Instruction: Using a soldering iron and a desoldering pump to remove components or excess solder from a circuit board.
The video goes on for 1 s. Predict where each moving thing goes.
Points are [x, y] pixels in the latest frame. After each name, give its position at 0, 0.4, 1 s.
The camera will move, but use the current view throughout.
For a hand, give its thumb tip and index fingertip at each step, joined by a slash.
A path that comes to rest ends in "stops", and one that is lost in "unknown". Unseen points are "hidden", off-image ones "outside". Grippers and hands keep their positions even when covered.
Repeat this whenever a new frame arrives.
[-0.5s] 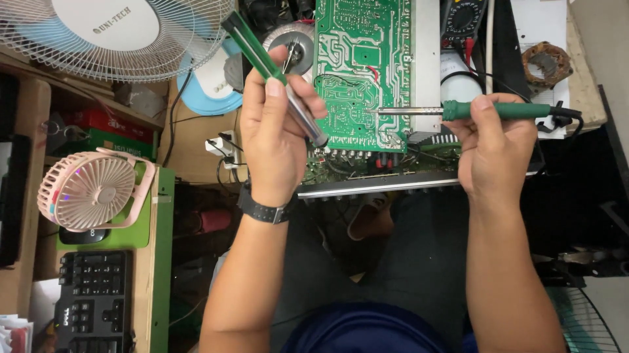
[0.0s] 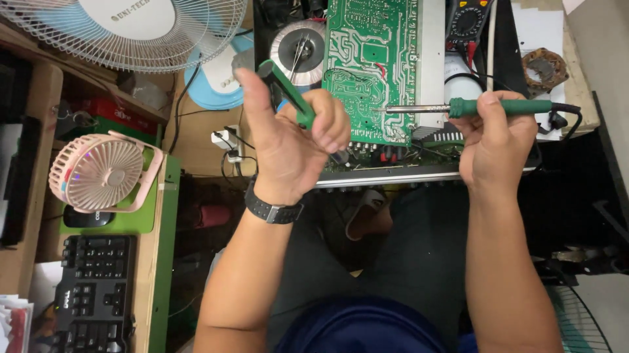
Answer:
green desoldering pump: [303, 112] [320, 132] [324, 136]
left hand: [241, 80]/[313, 138] [301, 100]/[321, 155] [308, 106]/[335, 140]

